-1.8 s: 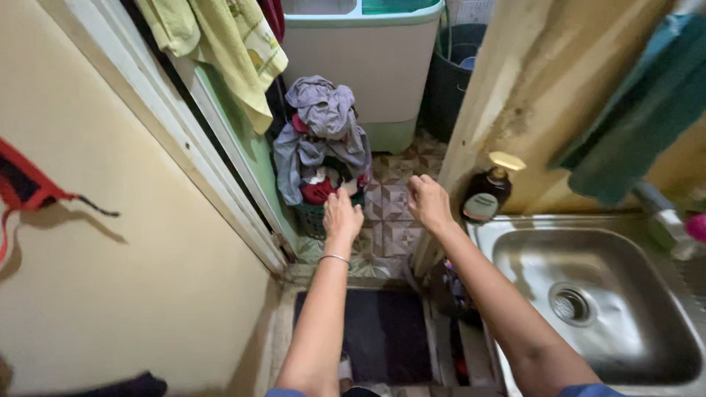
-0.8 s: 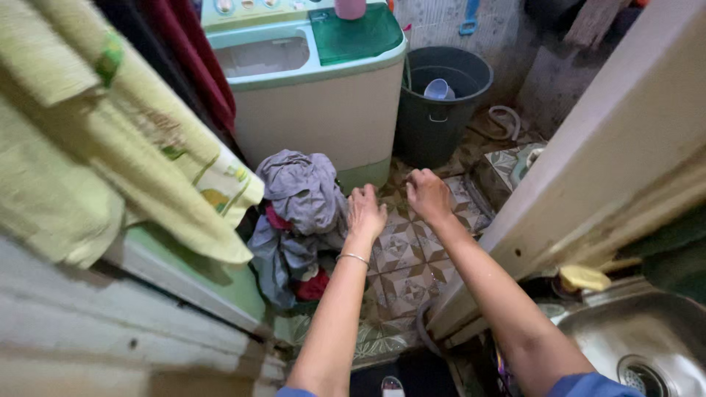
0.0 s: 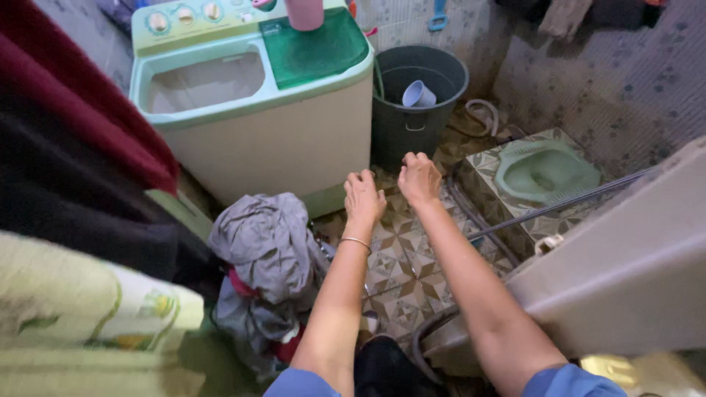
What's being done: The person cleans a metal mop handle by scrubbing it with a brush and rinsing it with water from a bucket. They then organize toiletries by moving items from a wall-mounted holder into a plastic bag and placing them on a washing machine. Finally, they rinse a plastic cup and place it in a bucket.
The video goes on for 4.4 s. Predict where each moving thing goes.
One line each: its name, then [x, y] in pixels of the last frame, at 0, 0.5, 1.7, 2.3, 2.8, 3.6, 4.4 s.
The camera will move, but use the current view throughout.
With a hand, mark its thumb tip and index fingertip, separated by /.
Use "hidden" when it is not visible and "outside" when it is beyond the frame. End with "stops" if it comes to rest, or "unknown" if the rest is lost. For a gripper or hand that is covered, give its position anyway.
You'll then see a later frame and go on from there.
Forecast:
left hand: [382, 192]/[370, 175] [375, 130]/[366, 114] [351, 89]/[342, 76] [299, 90]/[282, 77] [296, 87]/[279, 77] [337, 54]/[322, 42] [325, 14]/[302, 2]
right hand: [403, 167]/[405, 163] [393, 114]/[395, 110] [364, 46]/[365, 41] [310, 57]/[308, 51] [312, 70]/[310, 62] [345, 37]/[340, 18] outside

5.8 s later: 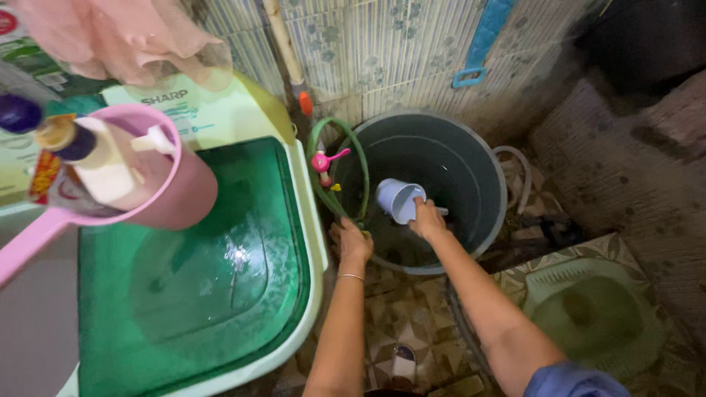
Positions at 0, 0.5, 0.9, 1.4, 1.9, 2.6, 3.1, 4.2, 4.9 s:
pale blue plastic water dipper: [400, 201] [400, 201] [405, 200] [402, 200] [411, 214] [402, 237] [421, 301] [512, 354] [480, 285]
left hand: [371, 235]/[339, 215] [373, 222]/[366, 206] [379, 234]/[367, 210] [381, 232]/[370, 212] [383, 236]/[368, 225] [357, 243]/[355, 238] [380, 307]/[366, 303] [447, 325]/[434, 301] [472, 310]/[487, 321]
right hand: [409, 224]/[417, 198] [406, 215]/[414, 193] [416, 226]/[439, 212] [408, 230]/[408, 227] [420, 236]/[422, 236] [433, 290]/[435, 273] [446, 365]/[449, 341] outside/[536, 396] [494, 355]/[484, 359]

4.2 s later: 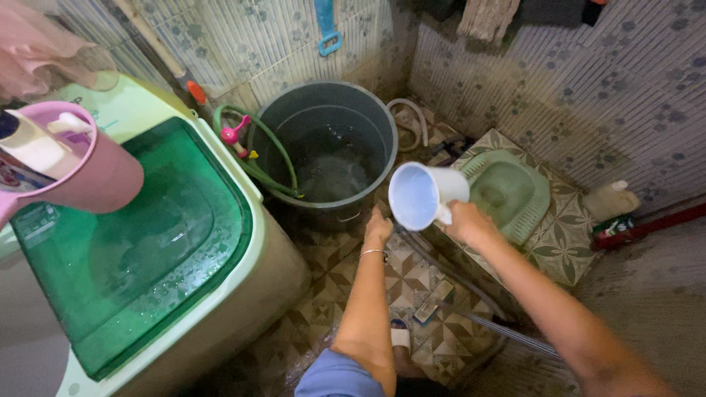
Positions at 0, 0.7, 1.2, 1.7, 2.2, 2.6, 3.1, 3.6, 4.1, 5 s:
pale blue plastic water dipper: [426, 195] [392, 164] [351, 177] [384, 160] [458, 181] [530, 125] [460, 158] [390, 170] [313, 172] [350, 162]
left hand: [390, 217]/[375, 207] [392, 182]/[410, 192] [361, 207]/[316, 190] [388, 185]/[349, 185] [427, 195]/[403, 189] [399, 178]/[374, 167] [408, 199]/[388, 190] [358, 213]/[338, 207] [306, 232]/[279, 228] [319, 191]/[303, 186]
right hand: [445, 231]/[449, 213] [413, 200]/[409, 208] [382, 196]/[375, 200] [416, 181]/[410, 183] [455, 216]/[463, 209] [505, 151]/[511, 147] [451, 194]/[462, 183] [409, 213]/[408, 191] [333, 215]/[335, 198] [354, 174]/[353, 176]

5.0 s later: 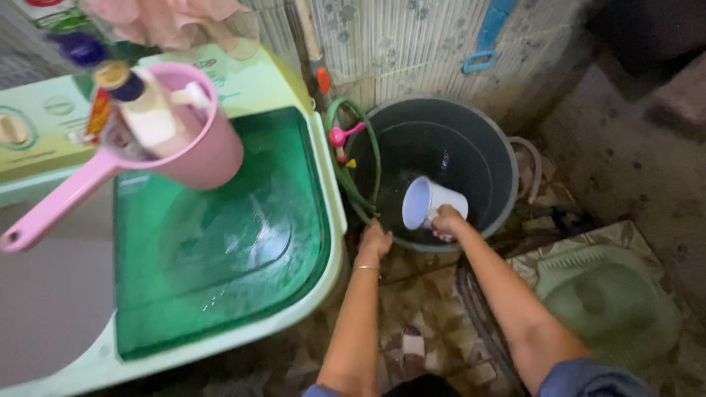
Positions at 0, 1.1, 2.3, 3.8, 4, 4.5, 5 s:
pale blue plastic water dipper: [432, 205] [401, 193] stops
left hand: [391, 233]/[375, 219] [382, 148]/[375, 144] [109, 69]/[71, 39] outside outside outside unknown
right hand: [434, 225]/[432, 225] [379, 133]/[384, 130] [208, 74]/[207, 59] outside outside unknown

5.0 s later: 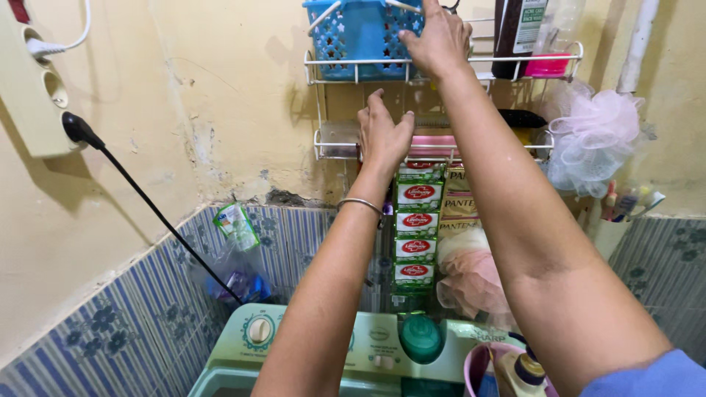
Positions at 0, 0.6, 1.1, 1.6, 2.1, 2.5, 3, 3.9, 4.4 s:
pink dipper filled with toiletries: [505, 377] [505, 377] [505, 377] [505, 377] [505, 377] [505, 377] [505, 377] outside outside
blue plastic toiletry basket: [362, 40] [354, 39] [346, 31] [340, 10] [430, 86] [460, 219] [463, 343] [387, 383] outside
left hand: [409, 114]/[376, 90] [379, 106]/[347, 64] [362, 119]/[346, 65] [367, 93]/[327, 72] [334, 115]/[291, 119] [332, 220]/[339, 209] [359, 329]/[351, 327] outside outside
right hand: [401, 36]/[422, 2] [392, 38]/outside [384, 20]/outside outside [416, 71]/[435, 37] [455, 197]/[481, 166] [475, 320]/[488, 284] outside outside

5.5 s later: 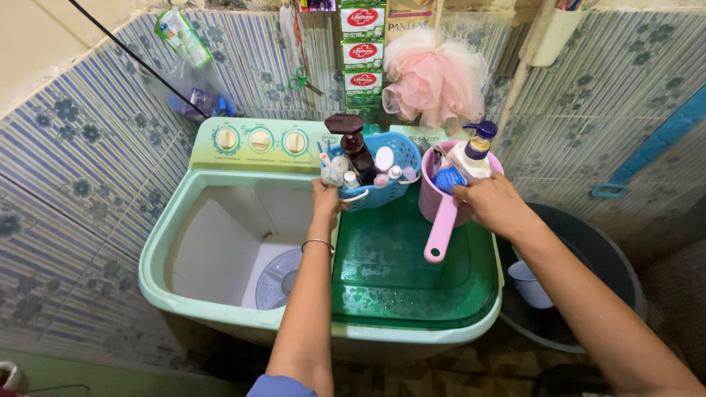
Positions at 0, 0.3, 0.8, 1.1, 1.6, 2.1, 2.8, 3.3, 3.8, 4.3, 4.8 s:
dark brown pump bottle: [357, 154] [357, 154] [341, 146] [374, 133] [358, 141] [354, 139] [338, 139] stops
toothbrush with pink cap: [381, 181] [381, 181] hidden hidden hidden hidden hidden [345, 161] [322, 166] [319, 158] [319, 158]
small tube with white cap: [395, 173] [395, 173] hidden hidden hidden hidden hidden hidden [381, 162] [362, 167] [344, 172]
left hand: [336, 175]/[329, 182] [334, 181]/[324, 182] [326, 163]/[319, 158] [339, 173]/[318, 156] [329, 166]/[315, 144] [326, 151]/[331, 125] [370, 192]/[330, 132] [368, 193]/[326, 139] [344, 174]/[305, 147] [336, 165]/[316, 132] [356, 179]/[293, 148]
right hand: [465, 208]/[455, 196] [417, 193]/[421, 172] [342, 170]/[361, 136] [369, 144]/[387, 134] [354, 152]/[375, 125] [351, 156]/[374, 122] [377, 188]/[368, 170] [350, 163]/[348, 149] [400, 177]/[386, 163] [368, 170]/[364, 163] [379, 155]/[380, 144]

